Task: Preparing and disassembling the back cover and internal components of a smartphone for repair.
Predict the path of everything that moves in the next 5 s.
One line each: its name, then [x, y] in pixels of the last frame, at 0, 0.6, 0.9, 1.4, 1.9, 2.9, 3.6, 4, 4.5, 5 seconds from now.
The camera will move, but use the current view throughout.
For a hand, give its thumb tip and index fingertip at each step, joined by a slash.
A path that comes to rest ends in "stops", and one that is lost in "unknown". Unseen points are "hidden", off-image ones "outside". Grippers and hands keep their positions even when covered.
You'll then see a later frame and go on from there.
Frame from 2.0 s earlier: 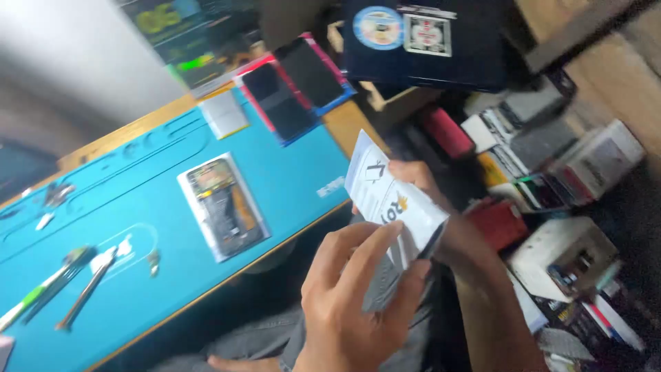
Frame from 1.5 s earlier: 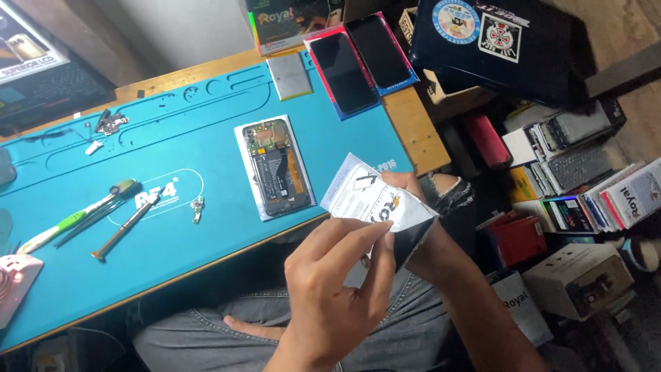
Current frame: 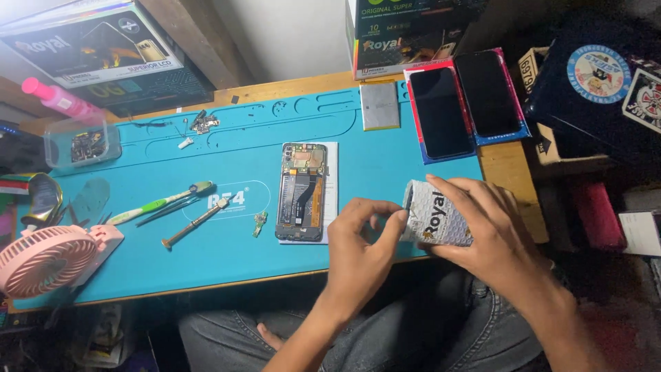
white Royal bubble-wrap pouch: [440, 214] [443, 215] [459, 213] [500, 217] [460, 205] [442, 187] [472, 194] [475, 191] [486, 192] [486, 192]
phone midframe with metallic sheet: hidden [401, 205] [419, 202] [394, 185] [396, 193] [390, 196] [390, 196] [391, 195] [404, 187] [411, 173]
left hand: [400, 214]/[404, 216] [406, 207]/[410, 219] [380, 186]/[381, 197] [354, 153]/[354, 163] [387, 148]/[385, 144] [374, 237]/[333, 192] [379, 228]/[373, 220] [377, 219]/[367, 234] [382, 213]/[379, 217] [394, 224]/[396, 208]
right hand: [433, 250]/[429, 178] [444, 250]/[437, 181] [458, 243]/[462, 178] [498, 249]/[513, 176] [465, 241]/[464, 167] [417, 224]/[432, 174] [474, 233]/[466, 162] [448, 215]/[453, 191] [420, 208]/[423, 205] [431, 196]/[427, 198]

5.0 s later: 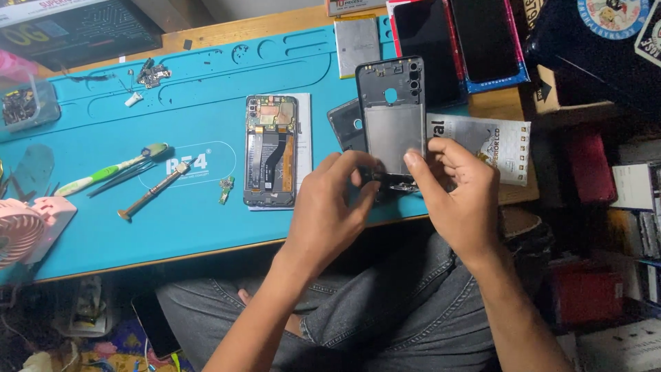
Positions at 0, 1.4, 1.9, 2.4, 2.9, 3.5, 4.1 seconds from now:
phone midframe with metallic sheet: [393, 126] [379, 132] [331, 148] [253, 150] [260, 150] [257, 148] [254, 152]
left hand: [373, 185]/[374, 167] [346, 198]/[354, 185] [258, 236]/[258, 221] [189, 205]/[194, 188] [234, 220]/[214, 183] [236, 211]/[222, 182] [236, 211]/[222, 182]
right hand: [414, 153]/[410, 155] [402, 170]/[416, 130] [331, 168]/[328, 128] [248, 165]/[254, 130] [261, 165]/[272, 139] [268, 161]/[292, 111] [273, 156]/[281, 119]

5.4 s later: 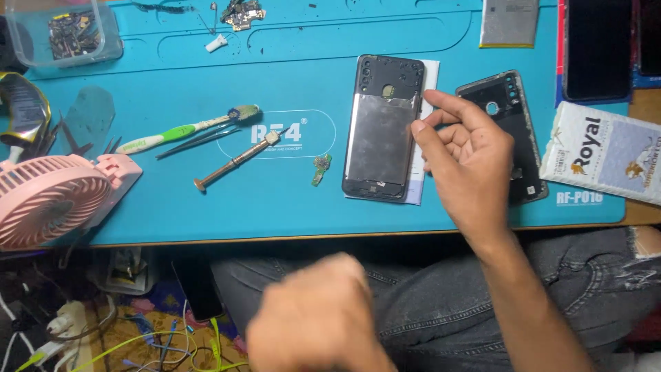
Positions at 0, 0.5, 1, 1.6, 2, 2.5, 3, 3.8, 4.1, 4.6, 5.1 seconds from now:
phone midframe with metallic sheet: [383, 127] [382, 136] [385, 131] [383, 128] [378, 120] [486, 73] [647, 119] [619, 137] [630, 135] stops
bronze precision screwdriver: [238, 160] [238, 160] [238, 160] [238, 160] [238, 160] [238, 160] [254, 148] [247, 168] [272, 148] [316, 57] [317, 40]
right hand: [418, 123]/[426, 93] [414, 127]/[422, 98] [420, 125]/[426, 95] [414, 128]/[420, 98] [412, 129]/[415, 103] [517, 104]/[534, 72] outside outside [608, 115]/[608, 95] [415, 154]/[422, 124] [395, 61]/[395, 17]

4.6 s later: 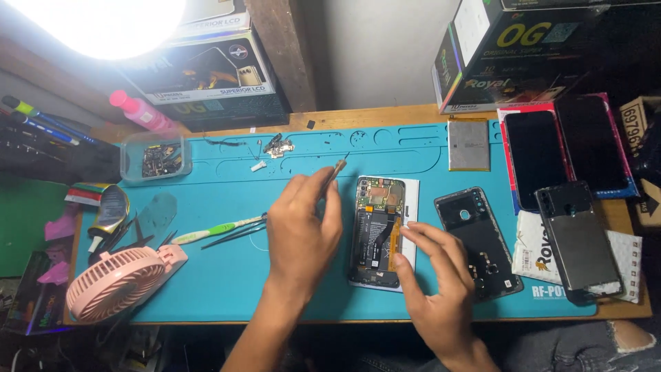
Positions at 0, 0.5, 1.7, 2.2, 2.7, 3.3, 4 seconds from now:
bronze precision screwdriver: [329, 180] [331, 168] [348, 143] [352, 142] [349, 238] [336, 330] [340, 339]
left hand: [330, 186]/[334, 171] [334, 170]/[337, 158] [342, 153]/[350, 144] [345, 153]/[351, 144] [352, 247]/[355, 228] [330, 361]/[332, 344] [333, 367]/[335, 349]
right hand: [401, 253]/[405, 231] [383, 186]/[382, 159] [373, 157]/[365, 142] [375, 157]/[365, 141] [390, 204]/[369, 194] [375, 295]/[363, 291] [376, 301]/[369, 299]

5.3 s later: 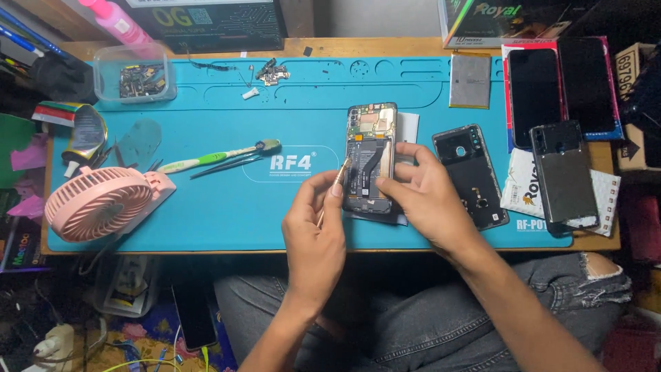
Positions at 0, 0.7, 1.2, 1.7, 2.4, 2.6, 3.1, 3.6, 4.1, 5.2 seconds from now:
opened smartphone with exposed internals: [370, 160] [434, 149] [435, 152] [432, 154] [429, 155] [429, 153] [401, 167] [402, 172] [403, 176] [420, 169]
bronze precision screwdriver: [333, 194] [352, 235] [355, 233] [362, 225] [365, 220] [341, 210] [258, 201] stops
left hand: [334, 186]/[341, 173] [350, 242]/[357, 225] [354, 237]/[359, 222] [366, 229]/[355, 235] [367, 229]/[358, 223] [332, 215]/[332, 210] [316, 207]/[325, 209] [348, 222]/[356, 230] [355, 221]/[361, 232] [316, 208]/[308, 197]
right hand: [375, 185]/[387, 146] [413, 196]/[444, 151] [414, 198]/[446, 151] [410, 199]/[441, 153] [409, 199]/[439, 155] [421, 194]/[458, 142] [401, 221]/[424, 141] [391, 235]/[429, 147] [399, 243]/[430, 148] [430, 191]/[439, 137]

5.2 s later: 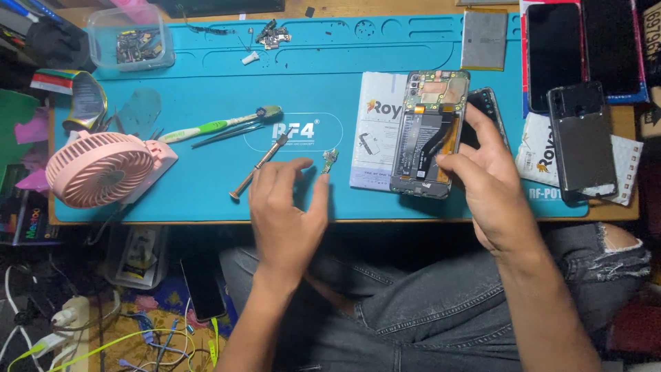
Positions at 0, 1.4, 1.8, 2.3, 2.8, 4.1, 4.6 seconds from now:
opened smartphone with exposed internals: [430, 134] [417, 193] [414, 191] [401, 197] [397, 202] [390, 215] [398, 222]
left hand: [321, 176]/[312, 164] [399, 201]/[392, 189] [396, 201]/[390, 189] [378, 186]/[378, 191] [375, 192]/[377, 187] [369, 198]/[375, 181] [371, 196]/[370, 163]
right hand: [439, 156]/[450, 99] [411, 173]/[416, 153] [407, 171]/[410, 149] [390, 185]/[397, 170] [386, 189]/[394, 171] [405, 203]/[391, 173] [411, 213]/[396, 184]

